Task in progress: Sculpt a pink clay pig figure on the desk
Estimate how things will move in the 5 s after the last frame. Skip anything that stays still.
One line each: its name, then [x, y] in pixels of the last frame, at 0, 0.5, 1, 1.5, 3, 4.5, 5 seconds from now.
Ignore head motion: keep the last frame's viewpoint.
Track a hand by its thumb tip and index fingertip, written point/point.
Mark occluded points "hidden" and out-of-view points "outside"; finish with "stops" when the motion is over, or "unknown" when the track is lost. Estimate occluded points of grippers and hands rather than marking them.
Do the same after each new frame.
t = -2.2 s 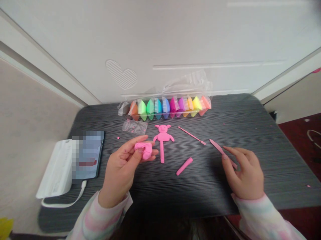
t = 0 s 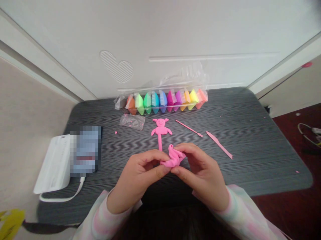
pink clay lump: [173, 157] [171, 157] [174, 151] [175, 153] [171, 163] [192, 164] [188, 170]
left hand: [172, 165]/[174, 166] [170, 164]/[174, 152] [167, 153]/[164, 145] [170, 151]/[170, 150] [169, 151]/[169, 151] [192, 175]/[197, 167] [188, 172]/[171, 174]
right hand: [171, 167]/[172, 154] [175, 159]/[170, 158] [170, 163]/[172, 148] [180, 153]/[178, 152] [169, 173]/[172, 171] [198, 150]/[195, 142] [178, 177]/[181, 169]

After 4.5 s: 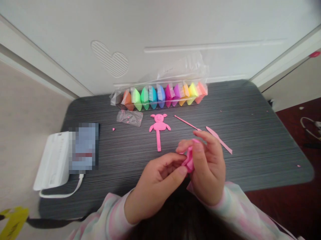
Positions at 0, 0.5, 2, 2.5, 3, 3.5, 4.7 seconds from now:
pink clay lump: [190, 160] [185, 167] hidden [132, 140] [129, 135] [134, 132] [132, 133]
pink clay leg roll: hidden hidden [181, 154] [176, 151] [169, 144] [170, 144] [172, 145]
left hand: [190, 171]/[194, 164] [185, 169]/[169, 170] unknown
right hand: [196, 146]/[193, 137] [175, 174]/[178, 165] [190, 153]/[186, 141] [183, 148]/[180, 144] [174, 140]/[167, 135] [167, 141]/[173, 142] [168, 149]/[169, 145]

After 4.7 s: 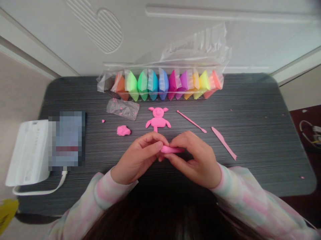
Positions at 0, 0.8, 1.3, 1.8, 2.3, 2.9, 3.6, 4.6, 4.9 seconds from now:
pink clay leg roll: [172, 150] [163, 139] [160, 138] [167, 141] [181, 133] [177, 131] stops
pink clay pig figure: [158, 123] [158, 123] [158, 123] [158, 123] [158, 121] [159, 117] [165, 121] [162, 125] [163, 125]
left hand: [164, 144]/[168, 146] [152, 132]/[152, 125] [150, 132]/[149, 121] [160, 140]/[159, 124] [159, 124]/[154, 120] [162, 118]/[164, 115] [167, 122]/[165, 115] [172, 125]/[176, 122] [172, 125]/[173, 121]
right hand: [166, 154]/[168, 150] [175, 154]/[176, 145] [176, 154]/[173, 144] [170, 147]/[167, 140] [181, 132]/[181, 123] [176, 135]/[176, 128] [174, 136]/[176, 129] stops

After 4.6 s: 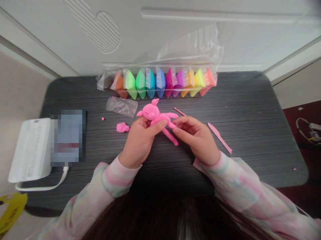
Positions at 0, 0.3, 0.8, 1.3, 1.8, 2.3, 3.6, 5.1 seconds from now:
pink clay leg roll: [174, 127] [173, 127] [174, 128] [168, 132] [165, 125] [174, 127] [178, 127] [178, 129]
pink clay pig figure: [160, 121] [160, 121] [162, 122] [154, 118] [151, 115] [161, 121] stops
left hand: [169, 120]/[173, 117] [168, 119]/[170, 116] [170, 121]/[171, 116] [162, 117]/[165, 114] [159, 116]/[153, 106] [168, 121]/[161, 112] [166, 119]/[167, 117] [170, 123]/[171, 117]
right hand: [172, 130]/[172, 125] [170, 129]/[172, 125] [171, 129]/[172, 126] [177, 123]/[174, 121] [168, 133]/[166, 135] [168, 131]/[170, 122] [170, 128]/[171, 124] [170, 129]/[170, 126]

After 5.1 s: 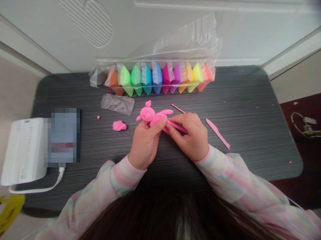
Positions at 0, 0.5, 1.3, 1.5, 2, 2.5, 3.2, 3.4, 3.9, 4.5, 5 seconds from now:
pink clay leg roll: [176, 126] [176, 125] [174, 123] [174, 122] [169, 119] [165, 117] [166, 126] [166, 122] stops
pink clay pig figure: [159, 120] [158, 119] [154, 117] [154, 116] [148, 114] [143, 111] [153, 117] [147, 114] [146, 114] [148, 117] [150, 119]
left hand: [168, 119]/[168, 114] [167, 119]/[166, 113] [165, 117]/[160, 107] [166, 118]/[162, 108] [159, 114]/[153, 105] [154, 111]/[150, 102] [163, 123]/[163, 113] [161, 119]/[154, 103] [163, 120]/[153, 103] [166, 122]/[159, 108] [165, 123]/[161, 112]
right hand: [168, 126]/[168, 123] [167, 126]/[167, 121] [170, 125]/[169, 122] [170, 125]/[169, 121] [171, 125]/[170, 120] [170, 126]/[171, 121] [168, 133]/[163, 130] [168, 129]/[163, 126] [170, 126]/[167, 124] [169, 126]/[170, 126] [169, 125]/[171, 125]

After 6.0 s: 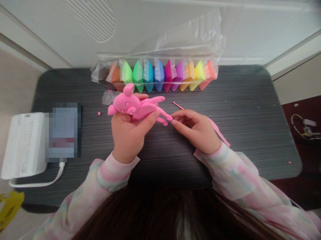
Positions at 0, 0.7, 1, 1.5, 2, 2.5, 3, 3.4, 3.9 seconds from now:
pink clay leg roll: [165, 114] [162, 113] [162, 114] [165, 120] [169, 118] [167, 121] stops
pink clay pig figure: [143, 111] [139, 108] [143, 108] [157, 112] [162, 110] [162, 113] [158, 110] stops
left hand: [160, 113]/[152, 98] [153, 108]/[147, 97] [155, 109]/[153, 99] [165, 117]/[163, 111] [166, 117]/[167, 107] [168, 121]/[167, 110] [170, 118]/[170, 108] [169, 118]/[166, 102] [167, 118]/[165, 108]
right hand: [171, 123]/[169, 120] [174, 124]/[172, 115] [173, 123]/[172, 121] [170, 123]/[167, 119] [168, 123]/[165, 120] [168, 123]/[165, 120] [166, 125]/[164, 122] [167, 124]/[165, 125] [165, 127]/[163, 123]

